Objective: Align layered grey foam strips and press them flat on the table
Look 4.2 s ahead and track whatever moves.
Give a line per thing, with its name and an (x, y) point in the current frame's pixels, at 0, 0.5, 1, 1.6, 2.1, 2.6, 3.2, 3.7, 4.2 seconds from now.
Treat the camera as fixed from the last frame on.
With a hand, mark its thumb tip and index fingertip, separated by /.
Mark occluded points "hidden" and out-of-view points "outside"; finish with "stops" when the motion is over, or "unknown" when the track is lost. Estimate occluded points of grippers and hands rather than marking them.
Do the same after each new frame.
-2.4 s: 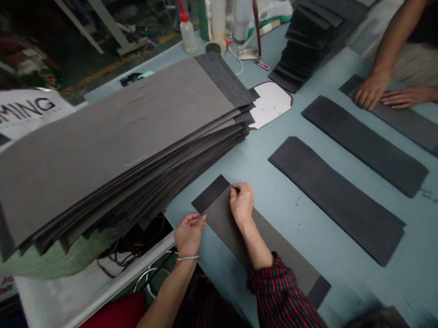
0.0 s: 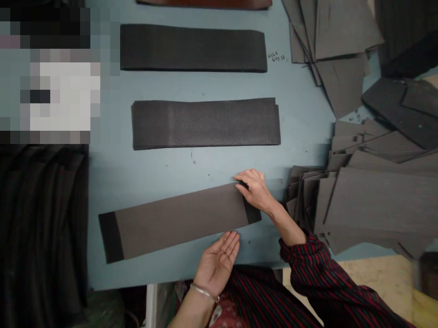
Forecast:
layered grey strip with black ends and brown underside: (182, 221) (186, 222) (192, 223) (194, 222) (193, 220) (192, 221) (190, 220) (191, 218) (184, 220)
left hand: (225, 239)/(227, 234) (230, 236)/(231, 231) (234, 241)/(235, 237) (240, 189)/(239, 182) (241, 189)/(239, 182) (239, 232)/(245, 220) (239, 231)/(245, 221) (202, 210)/(193, 191) (148, 216)/(124, 202)
right hand: (238, 186)/(233, 180) (236, 190)/(234, 183) (259, 203)/(258, 206) (246, 225)/(240, 232) (244, 222)/(240, 231) (258, 223)/(253, 230) (251, 226)/(247, 217) (207, 204)/(207, 185) (200, 208)/(204, 186)

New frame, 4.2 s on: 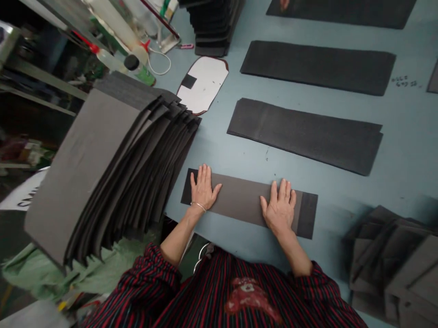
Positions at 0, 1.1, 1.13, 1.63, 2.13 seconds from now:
layered grey strip with black ends and brown underside: (245, 200) (238, 204) (237, 204) (242, 207) (248, 252)
left hand: (220, 184)/(210, 167) (220, 204)/(212, 185) (218, 204)/(211, 185) (224, 222)/(230, 215) (256, 230)/(258, 217)
right hand: (260, 197)/(271, 182) (258, 233)/(268, 204) (258, 234)/(268, 205) (291, 240)/(273, 227) (279, 244)/(267, 223)

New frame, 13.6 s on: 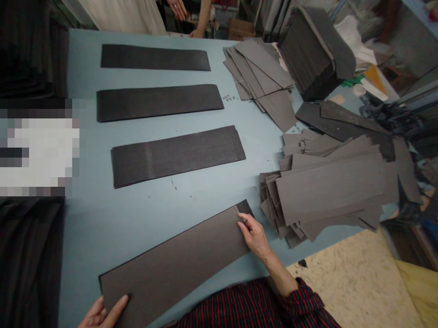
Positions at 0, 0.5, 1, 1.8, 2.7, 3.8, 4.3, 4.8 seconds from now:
grey foam strip: (177, 270) (177, 269) (178, 265) (186, 260) (191, 257) (191, 256) (176, 250) (180, 251)
right hand: (241, 223)/(238, 215) (240, 223)/(238, 215) (240, 222)/(238, 214) (238, 221)/(237, 214) (236, 222)/(238, 212) (234, 221)/(237, 211) (239, 230)/(240, 212) (245, 234)/(242, 226)

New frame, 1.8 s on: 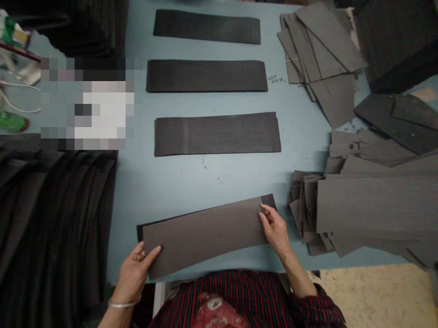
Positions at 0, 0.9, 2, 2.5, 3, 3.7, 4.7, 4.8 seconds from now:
grey foam strip: (207, 235) (211, 234) (212, 233) (201, 224) stops
left hand: (161, 245)/(154, 235) (157, 243)/(155, 238) (154, 240)/(148, 241) (166, 219)/(162, 218) (249, 204)/(247, 190) (251, 200)/(250, 190) (256, 205)/(252, 190) (257, 210)/(255, 194)
right hand: (262, 214)/(261, 206) (259, 215)/(262, 205) (258, 213)/(261, 204) (261, 223)/(267, 205) (266, 228)/(265, 220) stops

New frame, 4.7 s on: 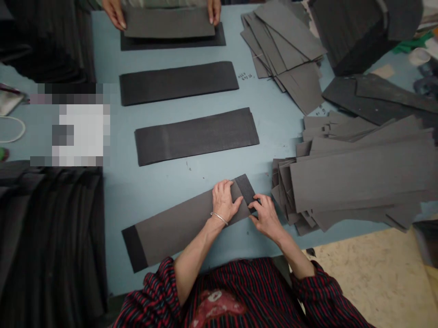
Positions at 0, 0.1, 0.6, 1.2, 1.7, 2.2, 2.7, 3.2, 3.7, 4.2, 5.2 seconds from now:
grey foam strip: (194, 220) (193, 222) (193, 226) (197, 227) (195, 235) (188, 241) (188, 241) (186, 242) (185, 241) (184, 239) (184, 229)
black backing strip: (192, 222) (189, 224) (176, 239) (167, 256) (161, 267) (164, 262) (163, 261) (160, 262) (157, 263) (156, 260) (166, 238)
left hand: (241, 197)/(235, 183) (242, 201)/(238, 186) (210, 250)/(211, 250) (203, 247)/(205, 247) (158, 260)/(161, 258) (140, 249)/(142, 250) (141, 249)/(144, 248) (140, 252)/(141, 250) (152, 248)/(149, 247) (149, 247)/(149, 248) (157, 229)/(137, 223)
right hand: (252, 215)/(250, 209) (250, 214)/(248, 207) (216, 200)/(212, 191) (214, 208)/(219, 201) (180, 210)/(183, 200) (149, 209)/(153, 205) (148, 208)/(153, 207) (147, 209)/(152, 207) (146, 211)/(152, 204) (141, 219)/(151, 205) (149, 210)/(152, 207)

